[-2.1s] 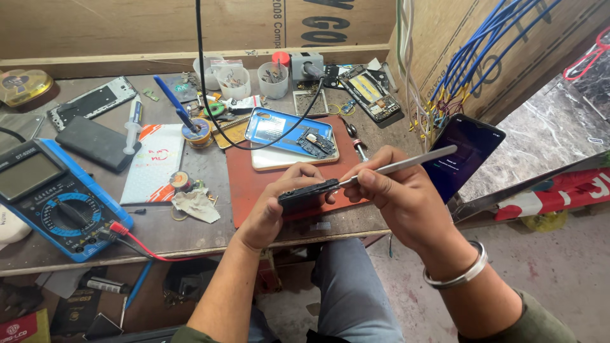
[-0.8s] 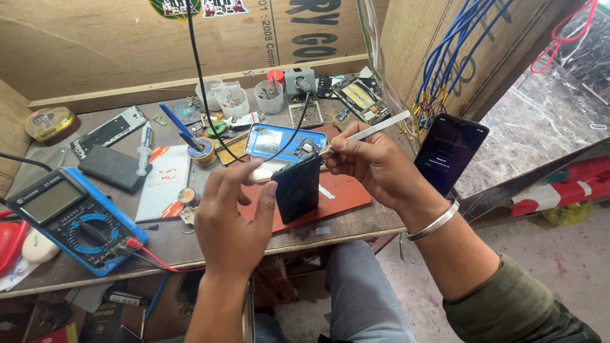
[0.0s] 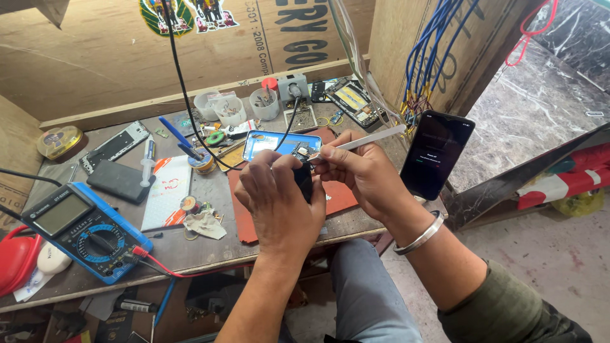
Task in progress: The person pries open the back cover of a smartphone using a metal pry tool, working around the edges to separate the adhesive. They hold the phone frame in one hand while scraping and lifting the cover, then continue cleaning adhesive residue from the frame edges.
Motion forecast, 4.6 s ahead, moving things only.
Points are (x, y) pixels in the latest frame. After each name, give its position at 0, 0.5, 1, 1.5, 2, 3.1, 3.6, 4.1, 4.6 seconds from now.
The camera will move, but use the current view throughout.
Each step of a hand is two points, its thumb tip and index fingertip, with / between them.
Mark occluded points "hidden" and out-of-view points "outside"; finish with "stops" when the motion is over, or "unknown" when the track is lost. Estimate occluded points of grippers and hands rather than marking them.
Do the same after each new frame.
slim metal pry tool: (358, 143) (361, 144) (353, 142) (355, 158) (344, 185) (345, 148) (345, 142) (347, 152) (351, 158)
black phone frame with grey inner plate: (301, 179) (304, 173) (293, 174) (299, 167) (291, 166) (285, 173) (283, 173) (297, 172) (301, 170)
phone display panel with silver back and flex cable: (303, 183) (306, 177) (294, 177) (301, 169) (293, 169) (286, 177) (284, 177) (298, 175) (303, 174)
left hand: (317, 183)/(293, 162) (317, 169)/(302, 158) (306, 172)/(286, 158) (314, 164)/(295, 152) (302, 166)/(286, 151) (296, 170)/(278, 156) (296, 175)/(275, 152) (308, 179)/(298, 154) (321, 166)/(305, 154)
right hand: (331, 148)/(329, 152) (336, 148)/(334, 152) (327, 148)/(325, 151) (319, 157)/(321, 147) (326, 175)/(325, 166) (315, 154)/(307, 151) (319, 148)/(310, 154) (325, 160)/(317, 165) (330, 167)/(322, 172)

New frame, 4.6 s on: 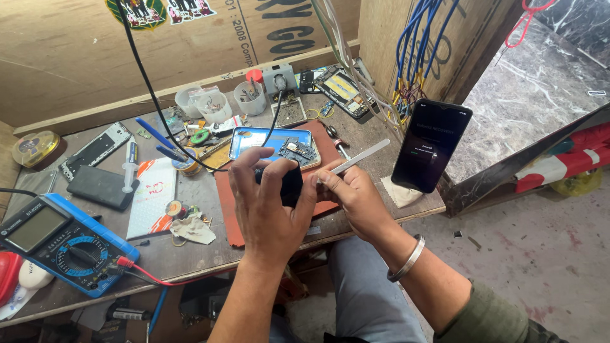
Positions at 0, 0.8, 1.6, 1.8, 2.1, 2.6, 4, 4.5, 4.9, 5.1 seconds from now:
slim metal pry tool: (350, 162) (378, 173) (342, 181) (320, 184) (293, 182) (289, 169) (238, 210) (219, 160) (227, 162) (227, 161)
black phone frame with grey inner plate: (288, 183) (289, 179) (248, 210) (232, 218) (219, 226) (208, 235) (174, 256) (190, 250) (199, 243) (202, 242)
phone display panel with silver back and flex cable: (290, 188) (291, 185) (249, 218) (232, 227) (220, 235) (208, 244) (177, 265) (191, 261) (198, 255) (202, 254)
left hand: (313, 177)/(292, 164) (309, 173)/(293, 168) (275, 198)/(225, 197) (263, 205)/(206, 205) (253, 211)/(193, 210) (244, 219)/(169, 215) (234, 227)/(126, 226) (236, 232)/(140, 231) (237, 236)/(146, 252) (239, 235)/(150, 252)
right hand: (325, 173)/(317, 179) (357, 175)/(348, 171) (295, 196)/(295, 183) (271, 204)/(272, 194) (249, 212)/(250, 199) (252, 205)/(253, 194) (198, 230)/(188, 221) (195, 209)/(188, 199) (193, 213)/(191, 208) (197, 210)/(194, 201)

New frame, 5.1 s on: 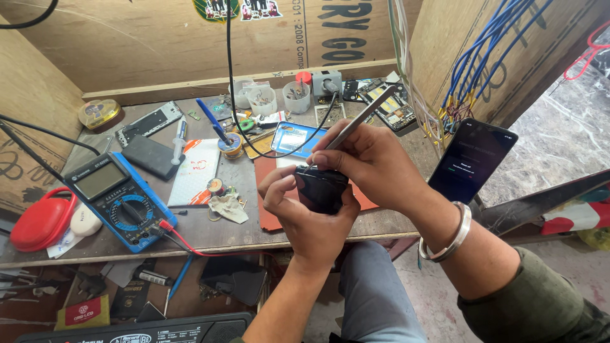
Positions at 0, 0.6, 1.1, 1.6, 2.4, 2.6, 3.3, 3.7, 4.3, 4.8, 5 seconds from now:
slim metal pry tool: (354, 125) (354, 122) (354, 121) (422, 214) (392, 227) (391, 224) (397, 213) (416, 212) (424, 219) (422, 215) (415, 217)
black phone frame with grey inner plate: (322, 184) (330, 183) (334, 188) (329, 183) (314, 189) (314, 188) (311, 183) (324, 189) (339, 195) (343, 190) (343, 191)
phone display panel with silver back and flex cable: (320, 192) (326, 193) (329, 196) (326, 189) (307, 192) (306, 191) (304, 185) (316, 192) (331, 199) (337, 195) (336, 196)
left hand: (342, 187)/(295, 179) (350, 187)/(302, 187) (354, 193)/(307, 184) (343, 195)/(312, 161) (317, 193)/(266, 166) (316, 193)/(265, 165) (306, 184)/(261, 160) (329, 201)/(281, 165) (348, 211)/(295, 162) (353, 208)/(293, 151) (352, 209)/(288, 152)
right hand: (323, 159)/(319, 152) (323, 158)/(321, 152) (327, 158)/(325, 151) (386, 212)/(392, 206) (360, 216)/(365, 215) (360, 214)/(362, 214) (368, 208)/(371, 212) (392, 206)/(395, 205) (403, 211)/(403, 212) (397, 200)/(382, 195) (374, 212)/(376, 203)

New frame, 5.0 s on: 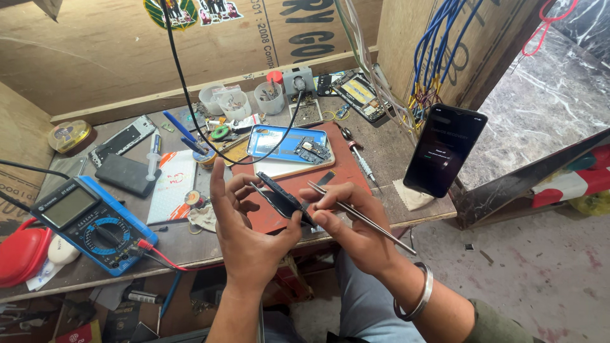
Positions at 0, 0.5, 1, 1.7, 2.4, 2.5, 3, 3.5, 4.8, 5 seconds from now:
slim metal pry tool: (362, 218) (349, 211) (346, 210) (355, 195) (363, 197) (371, 193) (413, 202) (428, 212) (380, 188) (381, 189)
black phone frame with grey inner plate: (284, 196) (285, 189) (280, 190) (291, 185) (302, 185) (308, 184) (338, 167) (345, 182) (316, 212) (321, 216)
phone display panel with silver back and flex cable: (277, 203) (269, 212) (262, 221) (258, 238) (246, 254) (245, 258) (223, 278) (188, 291) (219, 263) (189, 277)
left hand: (299, 215)/(218, 160) (290, 225)/(215, 168) (286, 233)/(223, 191) (270, 249)/(212, 212) (247, 278)/(202, 235) (245, 284)/(203, 236) (228, 308)/(185, 264) (179, 315)/(146, 272) (193, 252)/(202, 237) (163, 270)/(168, 253)
right hand: (318, 216)/(322, 206) (298, 204)/(311, 195) (295, 202)/(307, 195) (306, 186)/(316, 179) (322, 178)/(335, 173) (329, 172)/(344, 168) (369, 168)/(390, 171) (385, 178)/(410, 183) (339, 182)/(350, 173) (342, 184)/(353, 176)

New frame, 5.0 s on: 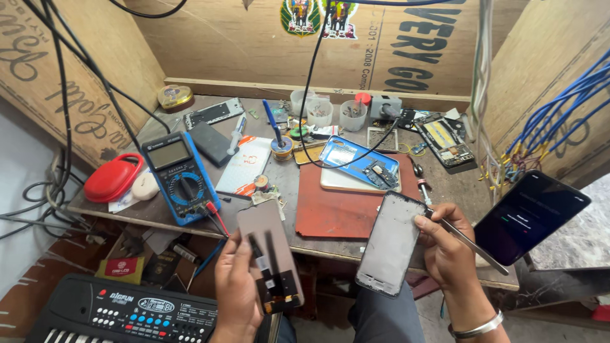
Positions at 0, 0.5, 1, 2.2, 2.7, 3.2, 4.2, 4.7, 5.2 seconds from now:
slim metal pry tool: (464, 239) (460, 234) (464, 239) (463, 241) (446, 248) (441, 270) (399, 226) (389, 220) (381, 213)
black phone frame with grey inner plate: (393, 244) (391, 240) (393, 241) (389, 239) (363, 226) (332, 219) (321, 226) (320, 229) (315, 228)
phone display panel with silver back and flex cable: (270, 255) (224, 267) (255, 223) (258, 178) (236, 177) stops
left hand: (248, 241)/(254, 228) (194, 248)/(220, 243) (256, 233)/(251, 201) (284, 192)/(250, 162) (369, 295)/(318, 211) (343, 238)/(311, 200) (340, 253)/(303, 212) (341, 251)/(301, 216) (336, 249)/(297, 215)
right hand: (423, 221)/(438, 218) (421, 218)/(434, 213) (421, 219)/(436, 214) (420, 222)/(435, 218) (406, 220)/(416, 215) (424, 241)/(417, 239) (370, 209)/(370, 203) (364, 210)/(368, 210) (355, 205)/(361, 206)

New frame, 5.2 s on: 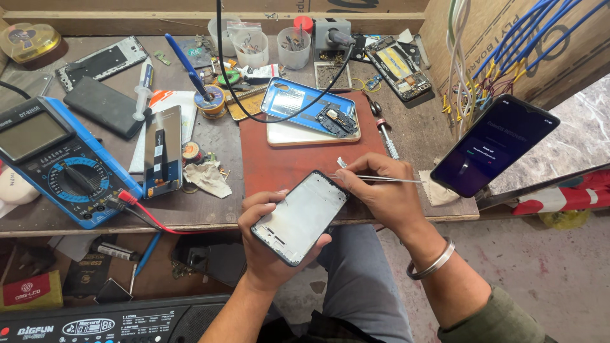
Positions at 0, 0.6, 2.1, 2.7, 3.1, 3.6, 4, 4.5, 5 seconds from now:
slim metal pry tool: (375, 178) (365, 164) (364, 163) (349, 179) (348, 181) (424, 180) (512, 252) (539, 251) (455, 262)
black phone frame with grey inner plate: (299, 218) (302, 218) (303, 221) (295, 223) (295, 227) (297, 220) (310, 298) (411, 318) (315, 278)
left hand: (330, 238)/(271, 207) (333, 237)/(274, 208) (328, 234)/(272, 204) (327, 234)/(270, 204) (326, 235)/(270, 206) (315, 244)/(243, 181) (214, 244)/(273, 229) (214, 322)/(270, 289) (285, 309)/(285, 187)
right hand: (341, 174)/(347, 172) (329, 167)/(339, 167) (328, 169)/(331, 174) (312, 183)/(315, 184) (311, 185)/(313, 185) (391, 161)/(386, 154) (471, 236)/(457, 213) (538, 311)/(533, 273) (399, 256)/(419, 247)

